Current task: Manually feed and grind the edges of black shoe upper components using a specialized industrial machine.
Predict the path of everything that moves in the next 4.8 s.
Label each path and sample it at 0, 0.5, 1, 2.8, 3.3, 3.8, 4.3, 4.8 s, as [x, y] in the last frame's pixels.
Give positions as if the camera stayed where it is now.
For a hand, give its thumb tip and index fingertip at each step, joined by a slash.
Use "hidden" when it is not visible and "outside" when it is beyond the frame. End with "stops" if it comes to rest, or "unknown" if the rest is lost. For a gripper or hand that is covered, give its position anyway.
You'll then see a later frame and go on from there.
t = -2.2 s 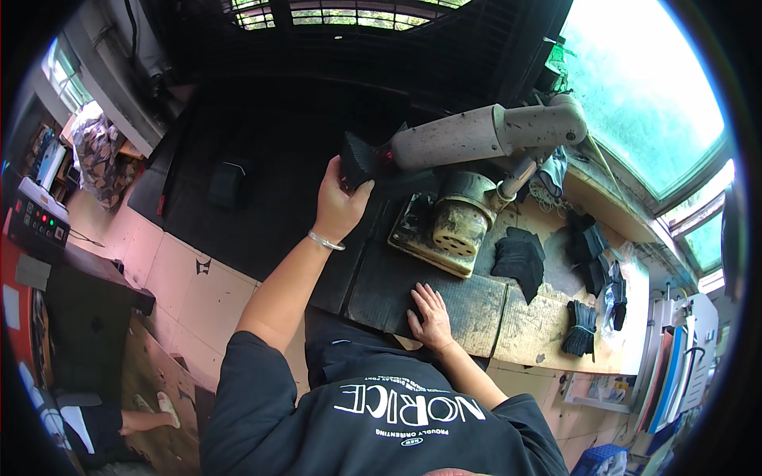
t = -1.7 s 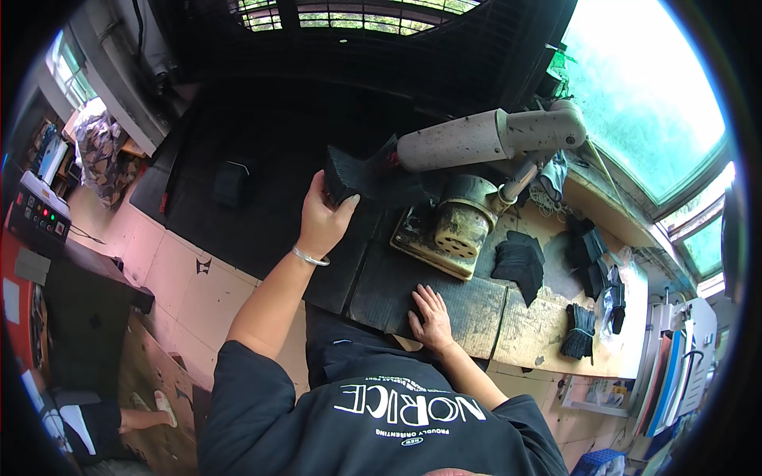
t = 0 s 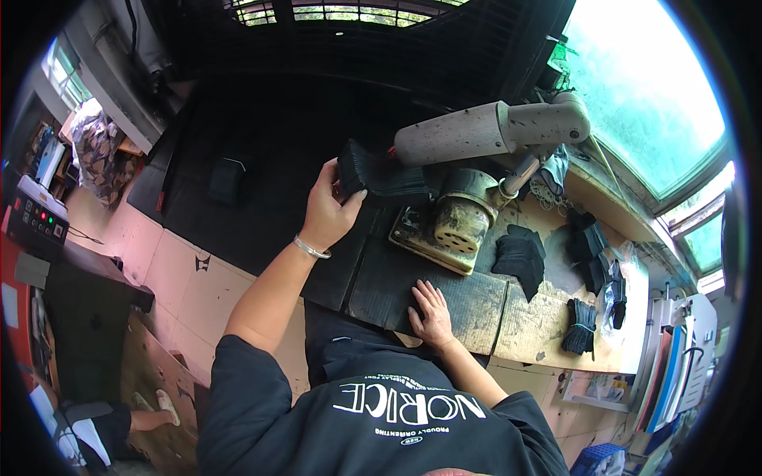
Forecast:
stack of black shoe upper pieces: [376, 176] [364, 183] [378, 178] [371, 182] [359, 188] [370, 179] [379, 170] [376, 162]
left hand: [364, 193]/[353, 163] [349, 205]/[337, 174] [366, 195]/[356, 164] [358, 202]/[349, 170] [344, 209]/[334, 176] [359, 197]/[348, 166] [364, 187]/[355, 158] [368, 180]/[358, 150]

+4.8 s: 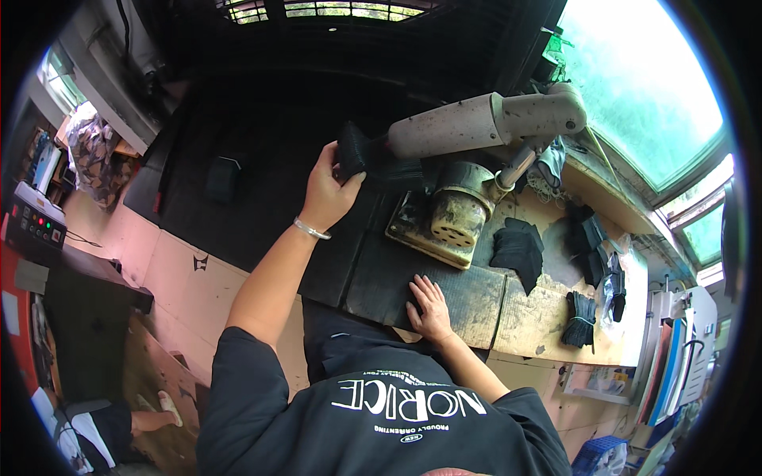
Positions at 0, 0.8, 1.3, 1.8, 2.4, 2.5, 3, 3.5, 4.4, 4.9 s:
stack of black shoe upper pieces: [370, 157] [355, 149] [359, 141] [339, 132] [346, 172] [347, 174] [399, 279] [398, 285] [378, 262] [375, 234]
left hand: [362, 175]/[352, 145] [350, 175]/[337, 148] [354, 166]/[340, 140] [326, 152]/[313, 133] [330, 189]/[320, 169] [330, 192]/[320, 172] [378, 285]/[379, 255] [383, 292]/[393, 261] [373, 279]/[379, 262] [389, 269]/[391, 254]

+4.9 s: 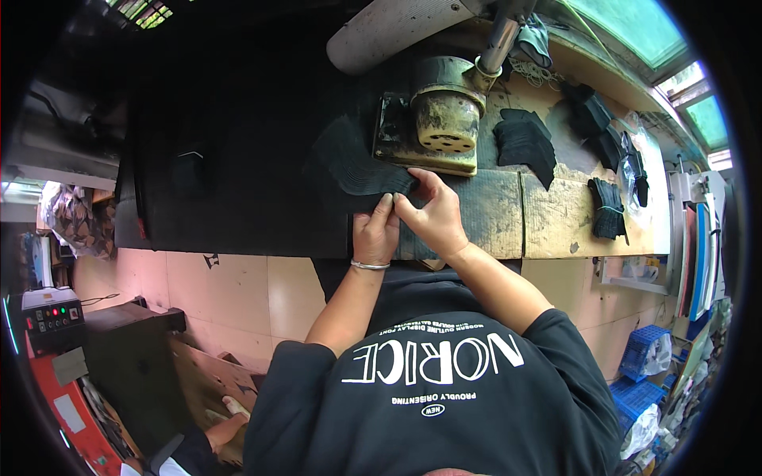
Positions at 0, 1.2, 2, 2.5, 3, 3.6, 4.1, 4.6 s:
stack of black shoe upper pieces: [360, 167] [377, 73] [379, 83] [387, 89] [388, 102] [375, 95] [365, 82] [374, 92]
left hand: [388, 199]/[384, 182] [382, 82]/[392, 71] [390, 98]/[404, 90] [395, 110]/[405, 104] [394, 127]/[407, 117] [386, 110]/[400, 102] [377, 88]/[389, 79] [386, 107]/[391, 97]
right hand: [398, 198]/[411, 173] [433, 227]/[427, 212] stops

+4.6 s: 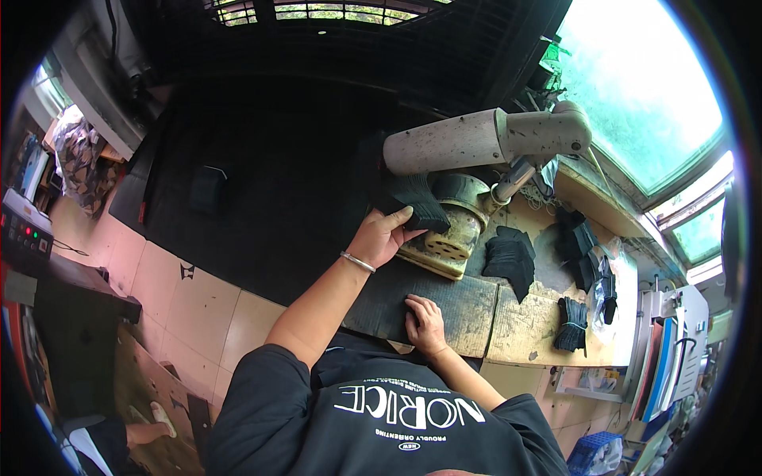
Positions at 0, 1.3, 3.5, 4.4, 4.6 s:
stack of black shoe upper pieces: [402, 190] [392, 180] [383, 177] [382, 202] [379, 179]
left hand: [408, 206]/[415, 199] [402, 195]/[412, 186] [395, 195]/[401, 182] [387, 225]/[395, 214] [390, 198]/[397, 189]

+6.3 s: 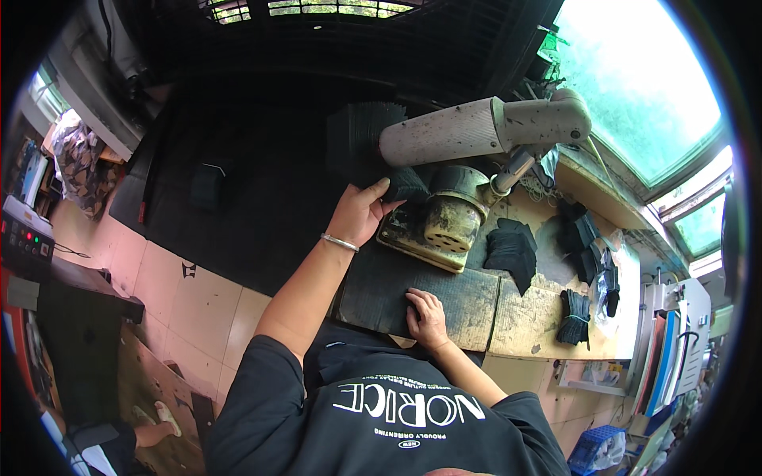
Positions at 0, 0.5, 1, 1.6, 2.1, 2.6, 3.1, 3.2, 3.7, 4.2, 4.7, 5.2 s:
stack of black shoe upper pieces: [374, 161] [371, 187] [366, 200] [371, 174] [379, 170] [385, 189] [381, 191] [381, 182] [369, 160] [373, 180] [374, 200] [373, 191]
left hand: [385, 181]/[388, 168] [382, 212]/[388, 200] [379, 229]/[383, 221] [351, 185]/[355, 163] [362, 179]/[370, 154] [367, 202]/[375, 176] [359, 205]/[368, 179] [356, 196]/[367, 174] [347, 161]/[350, 150] [349, 192]/[350, 177] [352, 203]/[354, 193] [352, 196]/[354, 184]
right hand: [411, 311]/[410, 295] [410, 310]/[411, 293] [385, 236]/[399, 223] [408, 189]/[404, 188] [422, 189]/[418, 187] [426, 216]/[424, 212] [422, 218]/[420, 211] [421, 211]/[419, 205] [406, 180]/[409, 182] [409, 207]/[409, 202] [412, 229]/[412, 223] [409, 218]/[411, 211]

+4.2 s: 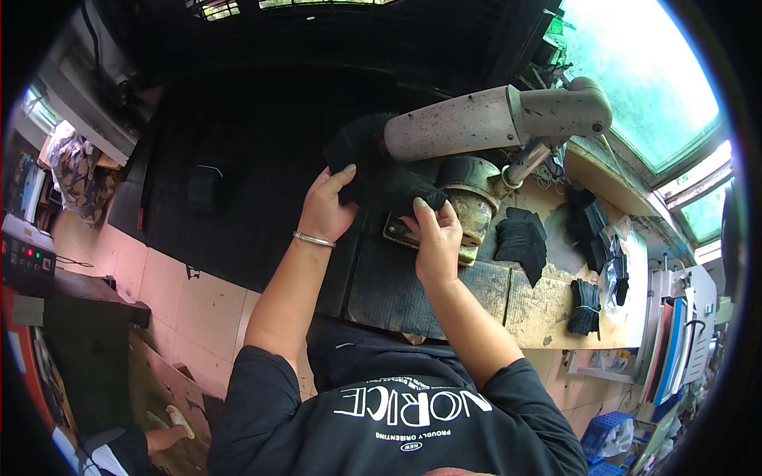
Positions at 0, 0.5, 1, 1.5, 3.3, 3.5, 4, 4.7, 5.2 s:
stack of black shoe upper pieces: [380, 175] [382, 196] [381, 186] [374, 156] [377, 176] [379, 197] [378, 186] [388, 279] [385, 272]
left hand: [355, 187]/[355, 172] [359, 200]/[361, 189] [359, 193]/[360, 179] [340, 152]/[347, 141] [355, 178]/[355, 167] [349, 187]/[351, 175] [348, 179]/[352, 169] [363, 283]/[374, 252] [374, 284]/[377, 250]
right hand: [419, 202]/[418, 196] [423, 225]/[422, 219] [419, 214]/[420, 206] [411, 181]/[414, 179] [412, 210]/[416, 202] [413, 228]/[417, 220] [414, 215]/[418, 206] [411, 301]/[420, 270] [391, 295]/[399, 264]

